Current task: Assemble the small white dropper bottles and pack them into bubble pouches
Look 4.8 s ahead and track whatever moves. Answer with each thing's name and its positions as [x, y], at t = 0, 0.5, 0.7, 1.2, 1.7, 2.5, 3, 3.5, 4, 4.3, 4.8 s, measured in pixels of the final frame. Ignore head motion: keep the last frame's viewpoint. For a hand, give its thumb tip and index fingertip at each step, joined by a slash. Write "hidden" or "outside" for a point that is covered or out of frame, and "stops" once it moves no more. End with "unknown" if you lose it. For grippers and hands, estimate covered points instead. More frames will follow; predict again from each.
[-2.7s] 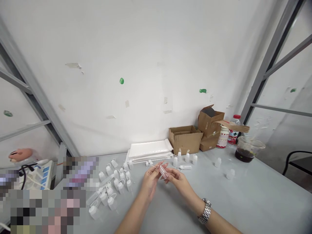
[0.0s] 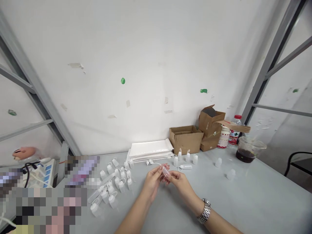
translucent dropper bottle: [165, 172] [165, 171] [165, 172] [165, 171] [166, 167] [167, 170] [171, 166] [170, 165] [167, 169] stops
white needle-tip cap: [148, 163] [148, 163] [148, 163] [148, 163] [148, 163] [148, 163] [148, 162] [151, 161] [160, 165] stops
left hand: [163, 166]/[167, 165] [161, 163]/[167, 163] [163, 165]/[167, 164] [161, 164]/[167, 162] [158, 162]/[160, 162] [153, 161]/[155, 161] [148, 164]/[147, 160] [152, 162]/[153, 160] [162, 166]/[161, 162] [161, 165]/[161, 163] [159, 164]/[160, 163]
right hand: [166, 173]/[163, 178] [168, 171]/[162, 179] [168, 172]/[162, 181] [169, 170]/[163, 180] [171, 168]/[164, 176] [166, 173]/[167, 173] [170, 167]/[170, 171] [170, 168]/[168, 169] [167, 171]/[166, 176] stops

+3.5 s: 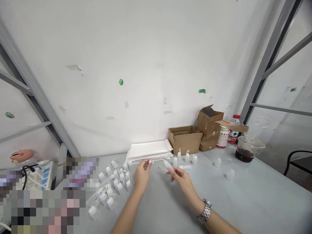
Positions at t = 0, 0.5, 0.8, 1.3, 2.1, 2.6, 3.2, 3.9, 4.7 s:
translucent dropper bottle: [169, 166] [166, 170] [166, 169] [166, 172] [166, 174] [164, 175] [165, 172] [164, 175] [166, 167]
white needle-tip cap: [150, 162] [159, 166] [160, 167] [160, 166] [162, 171] [160, 171] [161, 169] [160, 171] [164, 163]
left hand: [151, 163]/[152, 160] [161, 167]/[161, 163] [160, 166]/[160, 164] [158, 165]/[160, 164] [160, 168]/[161, 165] [159, 168]/[160, 165] [160, 166]/[160, 165] [160, 167]/[159, 166] [164, 170]/[163, 169]
right hand: [169, 169]/[168, 170] [166, 172]/[165, 177] [166, 172]/[166, 176] [165, 174]/[166, 175] [168, 177]/[166, 175] [164, 176]/[163, 184] [169, 168]/[164, 182] [164, 175]/[164, 181] [169, 168]/[169, 175]

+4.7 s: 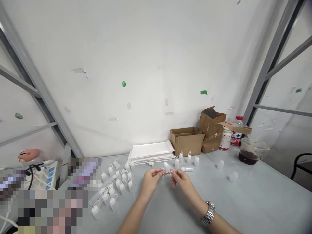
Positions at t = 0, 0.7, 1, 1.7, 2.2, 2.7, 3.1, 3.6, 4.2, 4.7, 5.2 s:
translucent dropper bottle: [168, 168] [168, 170] [169, 170] [168, 171] [167, 174] stops
white needle-tip cap: [165, 164] [164, 166] [164, 167] [163, 167] [161, 171] stops
thin white cap tether: [166, 172] [163, 176] [163, 177] [158, 165] [157, 171] stops
left hand: [166, 171]/[165, 171] [164, 171]/[164, 173] [165, 171]/[165, 174] [155, 163]/[156, 162] [155, 163]/[159, 163] [156, 163]/[159, 163] [156, 164]/[160, 164] [157, 164]/[161, 165] [157, 165]/[160, 165] [157, 164]/[161, 166] [160, 167]/[164, 169]
right hand: [171, 170]/[171, 176] [171, 172]/[170, 176] [171, 172]/[171, 175] [170, 174]/[171, 176] [168, 178]/[169, 178] stops

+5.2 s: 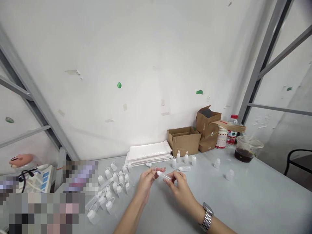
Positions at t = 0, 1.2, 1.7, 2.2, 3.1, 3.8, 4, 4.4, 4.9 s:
translucent dropper bottle: [165, 176] [164, 175] [163, 177] [194, 167] [199, 169] stops
translucent dropper bottle: [230, 175] [230, 175] [230, 175] [230, 175] hidden [175, 164] [168, 166] [167, 169] [160, 174]
white needle-tip cap: [159, 173] [159, 171] [159, 173] [194, 164] [199, 165] stops
thin white cap tether: hidden hidden hidden [163, 172] [163, 172] [158, 178] [158, 179] [154, 174] [154, 172]
left hand: [157, 167]/[162, 169] [157, 166]/[161, 167] [157, 167]/[160, 168] [148, 166]/[148, 164] [158, 176]/[161, 168] [156, 174]/[157, 174] [155, 173]/[154, 169] [155, 170]/[156, 170] [155, 167]/[154, 165]
right hand: [166, 179]/[167, 182] [165, 177]/[167, 182] [163, 180]/[163, 178] [190, 169]/[193, 169] [223, 168]/[236, 166] [171, 165]/[180, 171] [162, 166]/[167, 169] [164, 170]/[164, 170] [158, 178]/[157, 180]

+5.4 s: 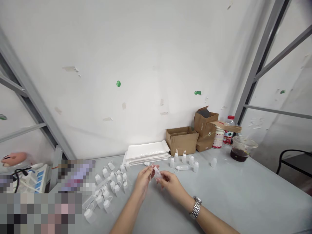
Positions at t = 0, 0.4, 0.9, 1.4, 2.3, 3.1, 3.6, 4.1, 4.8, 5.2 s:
thin white cap tether: [151, 175] hidden hidden hidden [153, 165] [154, 164] [154, 163] hidden hidden hidden
left hand: [154, 165]/[157, 166] [157, 167]/[158, 165] [156, 167]/[159, 165] [156, 167]/[158, 165] [157, 170]/[164, 168] [156, 170]/[162, 165] stops
right hand: [156, 178]/[154, 177] [157, 178]/[158, 178] [157, 174]/[158, 180] [158, 177]/[160, 179] [157, 178]/[163, 182] [161, 174]/[164, 181] [160, 172]/[160, 180] [162, 172]/[163, 182] [162, 172]/[160, 180] [163, 172]/[160, 180]

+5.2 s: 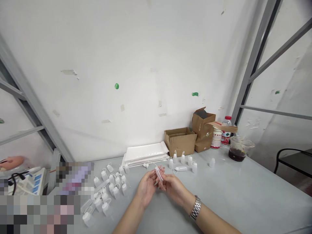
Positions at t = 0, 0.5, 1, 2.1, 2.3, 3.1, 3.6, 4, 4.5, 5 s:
thin white cap tether: hidden hidden [151, 165] [157, 163] [157, 163] [157, 162] [155, 162] [154, 165] [155, 163] [155, 161]
right hand: [161, 174]/[159, 182] [159, 175]/[159, 183] [159, 174]/[155, 177] [158, 178]/[160, 176] [160, 179]/[160, 176] [156, 179]/[161, 180] [156, 179]/[161, 180] [155, 181]/[159, 182] [156, 179]/[159, 180] [157, 177]/[159, 182]

